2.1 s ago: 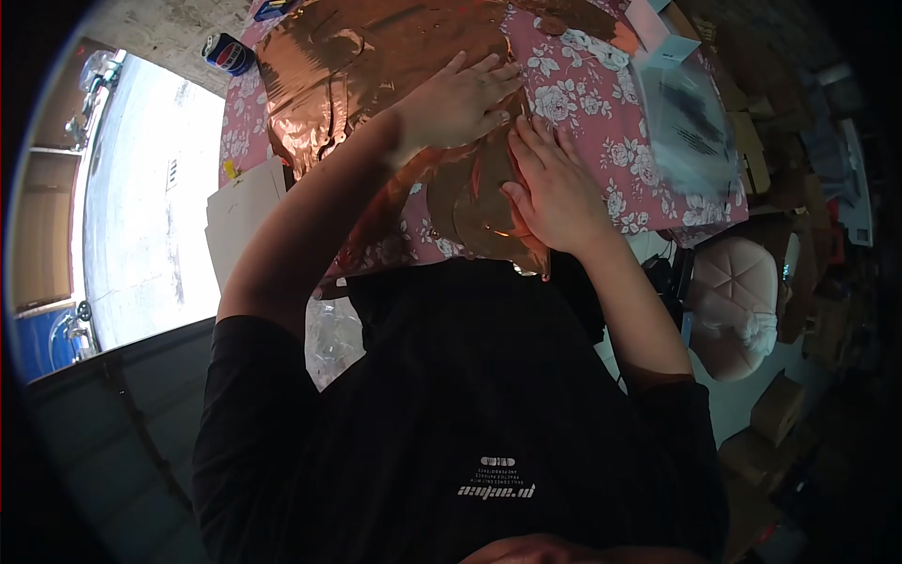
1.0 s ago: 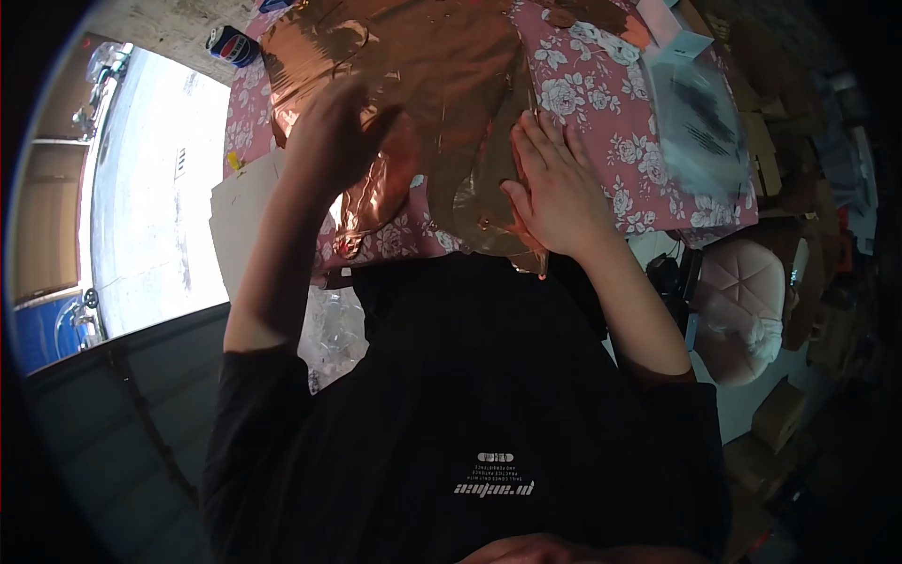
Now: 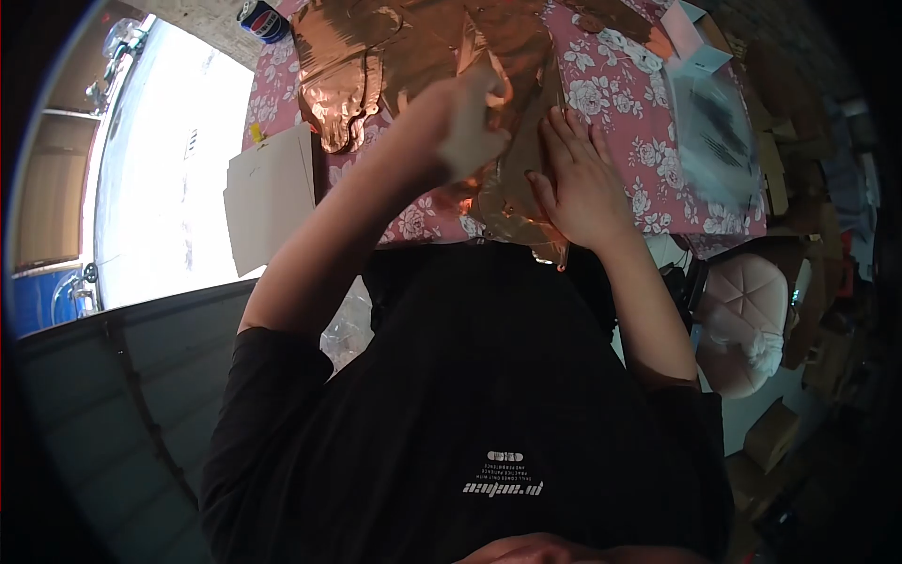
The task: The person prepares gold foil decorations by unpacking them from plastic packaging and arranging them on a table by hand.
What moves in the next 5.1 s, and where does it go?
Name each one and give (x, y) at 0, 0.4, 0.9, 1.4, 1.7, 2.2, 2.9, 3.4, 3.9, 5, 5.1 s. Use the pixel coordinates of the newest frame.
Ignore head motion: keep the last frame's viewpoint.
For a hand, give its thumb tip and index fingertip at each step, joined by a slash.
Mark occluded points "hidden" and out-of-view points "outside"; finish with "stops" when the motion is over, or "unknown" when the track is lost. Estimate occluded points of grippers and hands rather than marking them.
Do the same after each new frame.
copper-gold foil balloon: (516, 141) (521, 140) (531, 148) (535, 149) (535, 151) (537, 152) (509, 139) (503, 122) (506, 178) stops
yellow FALL card with plain back: (271, 197) (271, 197) (271, 197) (271, 197) (271, 197) (271, 197) (271, 197) (271, 197) (269, 201) (495, 88) (495, 88)
left hand: (504, 128)/(491, 94) (513, 159)/(507, 114) (524, 178)/(519, 121) (528, 178)/(520, 123) (530, 182)/(521, 126) (532, 184)/(523, 127) (469, 142)/(475, 94) (508, 214)/(514, 159) (506, 202)/(515, 158) (510, 214)/(513, 160) (511, 215)/(514, 160)
right hand: (537, 173)/(550, 121) (549, 172)/(549, 123) (557, 161)/(557, 113) (564, 168)/(558, 121) (568, 170)/(563, 121) (555, 225)/(564, 176) (541, 233)/(537, 187) (532, 232)/(533, 180) (301, 240)/(284, 209) (552, 134)/(525, 110) (549, 133)/(525, 107)

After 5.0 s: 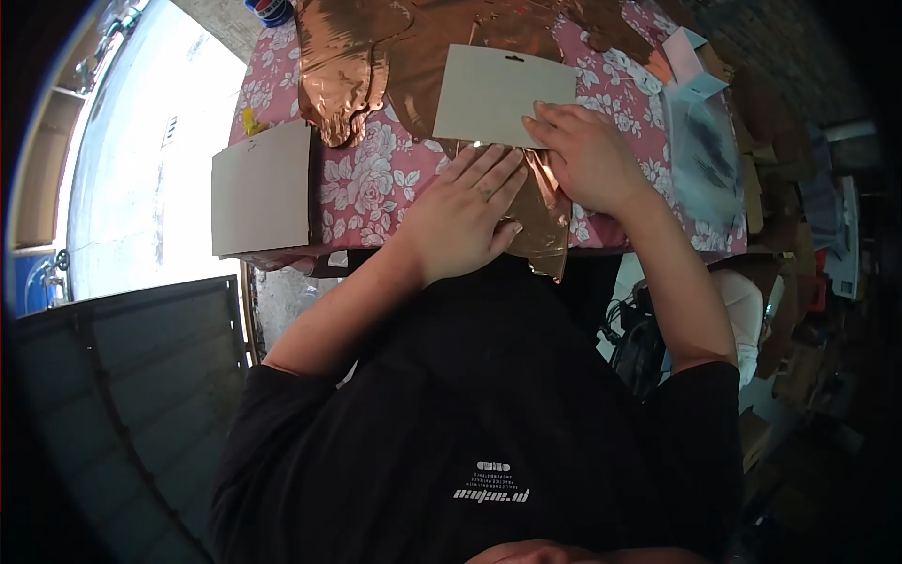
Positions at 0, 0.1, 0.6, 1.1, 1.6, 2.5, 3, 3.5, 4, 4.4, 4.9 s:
copper-gold foil balloon: (536, 190) (536, 190) (536, 190) (536, 190) (536, 190) (524, 98) (522, 96) (525, 99) (536, 98) (525, 91) (519, 85)
yellow FALL card with plain back: (505, 96) (504, 97) (506, 95) (509, 96) (512, 99) (475, 56) stops
left hand: (515, 223)/(522, 169) (515, 224)/(522, 170) (453, 139)/(471, 109) (473, 127)/(495, 109) (476, 129)/(504, 114) (463, 117)/(481, 101) (474, 93)/(471, 100) (470, 128)/(470, 99) (512, 115)/(515, 61) (536, 176)/(516, 108) (537, 176)/(515, 107)
right hand: (559, 147)/(534, 121) (556, 146)/(534, 118) (551, 141)/(531, 115) (565, 132)/(540, 110) (545, 294)/(538, 190) (579, 80)/(570, 80) (575, 56)/(584, 54) (559, 144)/(582, 141) (553, 142)/(575, 141) (552, 139)/(578, 141) (578, 70)/(572, 54)

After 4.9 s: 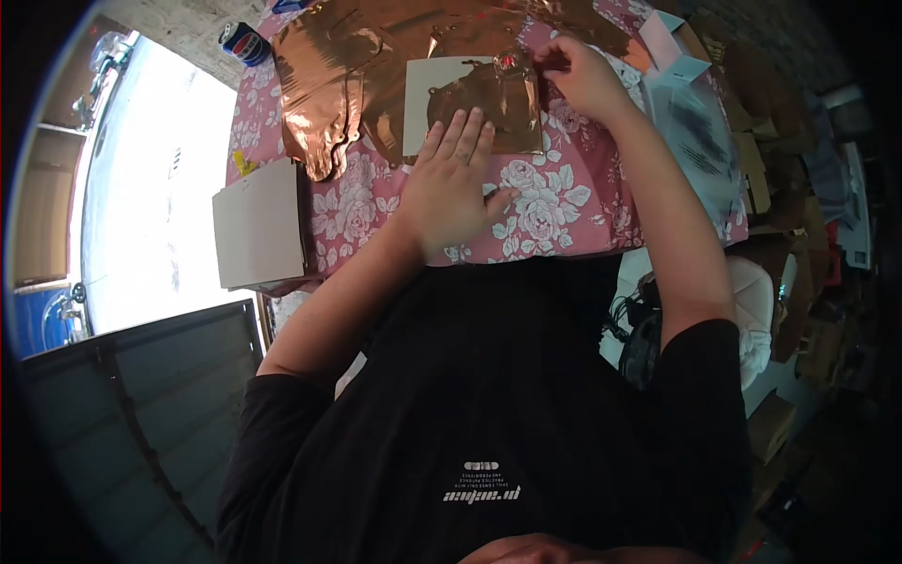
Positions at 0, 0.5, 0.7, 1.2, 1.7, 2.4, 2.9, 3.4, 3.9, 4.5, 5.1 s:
copper-gold foil balloon: (490, 102) (490, 102) (490, 102) (490, 102) (490, 102) (490, 102) (490, 102) (480, 94) (471, 111) (463, 104) (455, 94)
yellow FALL card with plain back: (428, 85) (424, 81) (425, 80) (510, 19) (495, 114) (513, 22) (593, 89) (595, 94) (595, 94) (589, 94) (584, 98)
left hand: (512, 189)/(484, 122) (511, 187)/(484, 122) (511, 188)/(484, 122) (512, 188)/(485, 122) (507, 193)/(482, 139) (511, 188)/(482, 122) (496, 167)/(478, 107) (439, 138)/(421, 118) (429, 158)/(414, 129) (500, 190)/(480, 132) (499, 192)/(478, 130)
right hand: (548, 72)/(541, 57) (532, 48)/(515, 41) (530, 58)/(517, 47) (572, 26)/(572, 14) (592, 146)/(566, 114) (599, 65)/(559, 26) (590, 131)/(600, 105) (524, 122)/(537, 109) (526, 155)/(538, 128) (573, 125)/(588, 96) (620, 146)/(611, 123)

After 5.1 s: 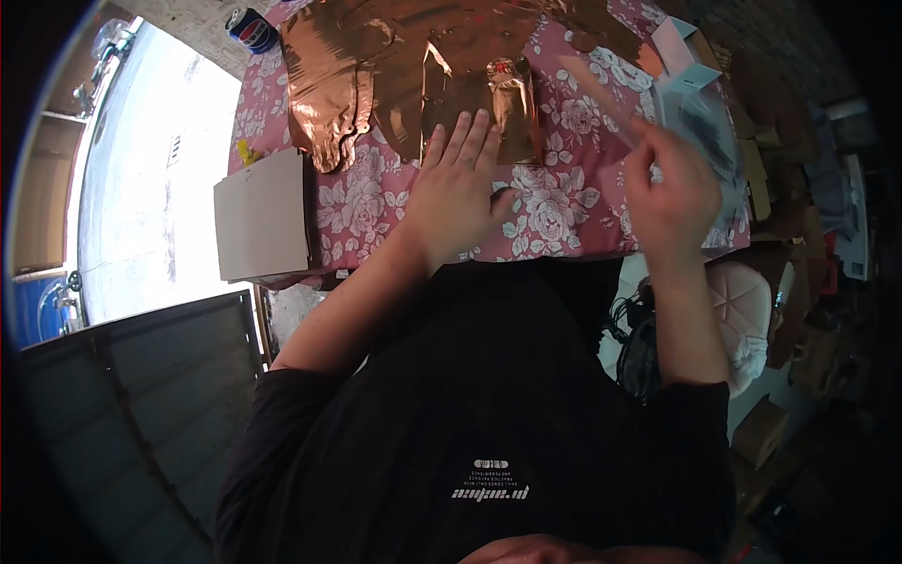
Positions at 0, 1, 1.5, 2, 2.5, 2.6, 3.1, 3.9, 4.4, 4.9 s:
copper-gold foil balloon: (482, 102) (482, 102) (482, 102) (482, 102) (482, 102) (482, 102) (461, 36) (458, 31) (449, 34) (447, 29)
yellow FALL card with plain back: (603, 102) (484, 156) (490, 150) (490, 132) (495, 123) stops
left hand: (510, 190)/(492, 127) (425, 145)/(427, 112) (472, 161)/(482, 128) (484, 147)/(483, 107) (492, 137)/(483, 99) stops
right hand: (636, 152)/(629, 129) (519, 210)/(496, 184) (503, 209)/(490, 185) (498, 196)/(493, 178) (520, 68)/(534, 59) (508, 52)/(524, 41) (477, 50)/(502, 41) (477, 39)/(480, 10) (480, 44)/(484, 25) (502, 66)/(496, 41)

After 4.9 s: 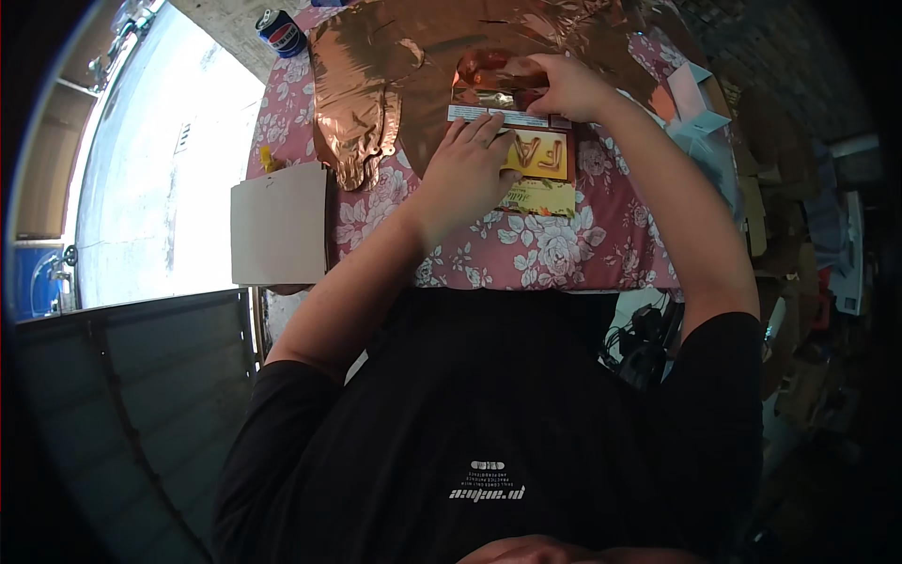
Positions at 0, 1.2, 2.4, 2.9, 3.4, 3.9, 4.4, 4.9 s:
copper-gold foil balloon: (496, 82) (525, 163) (521, 162) (521, 163) (517, 156) (517, 155) (507, 146) (508, 144)
yellow FALL card with plain back: (516, 159) (516, 159) (610, 200) (627, 203) stops
left hand: (514, 174)/(509, 132) (517, 150)/(530, 118) (505, 149)/(523, 118) (508, 154)/(526, 120) (505, 190)/(520, 164) (498, 165)/(509, 154) (498, 196)/(504, 177) (500, 200)/(510, 169)
right hand: (526, 103)/(523, 77) (544, 154)/(524, 130) (620, 213)/(629, 197) (531, 184)/(536, 150) (525, 180)/(530, 147) (532, 171)/(526, 159) (536, 187)/(525, 172) (534, 197)/(527, 181)

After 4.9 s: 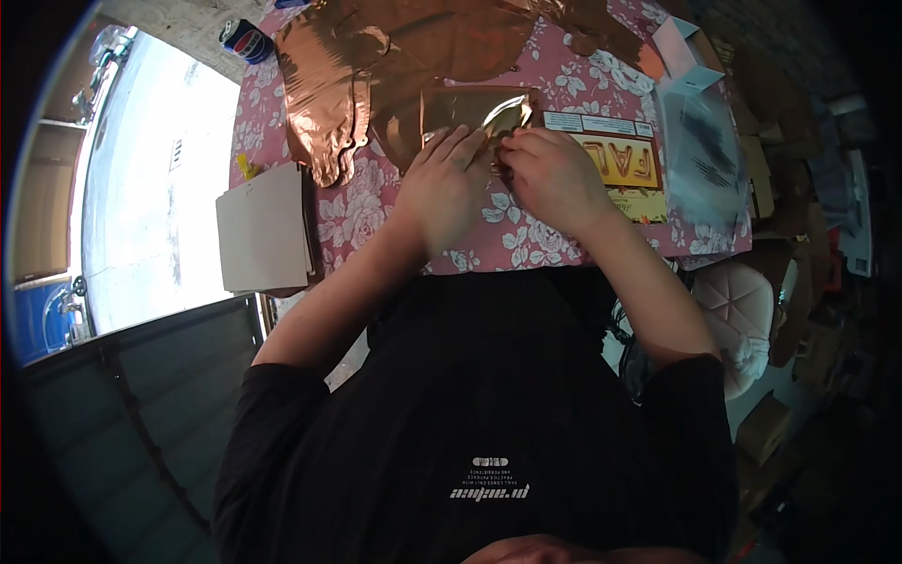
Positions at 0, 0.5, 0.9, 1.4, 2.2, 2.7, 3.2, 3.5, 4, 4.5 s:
copper-gold foil balloon: (482, 118) (484, 129) (484, 129) (484, 129) (484, 129) hidden hidden hidden (450, 121) (525, 226)
yellow FALL card with plain back: (609, 165) (609, 165) (609, 165) (608, 187) (474, 137) (457, 146) (472, 146) (477, 148) (475, 154) (525, 225)
small white ribbon bundle: hidden (627, 74) (512, 94) (490, 126) hidden hidden hidden hidden hidden hidden
left hand: (479, 178)/(487, 145) (478, 183)/(488, 148) (479, 178)/(485, 152) (478, 180)/(485, 159) (458, 215)/(464, 199) (451, 197)/(458, 157) (468, 206)/(478, 172) (467, 206)/(479, 174) (373, 180)/(375, 148) (506, 227)/(513, 203)
right hand: (516, 171)/(506, 155) (624, 79)/(629, 73) (520, 103)/(528, 93) (631, 256)/(628, 210) (520, 183)/(502, 163) (509, 191)/(490, 171) (496, 122)/(481, 87) (505, 130)/(491, 97) (554, 152)/(537, 123) (566, 249)/(572, 240)

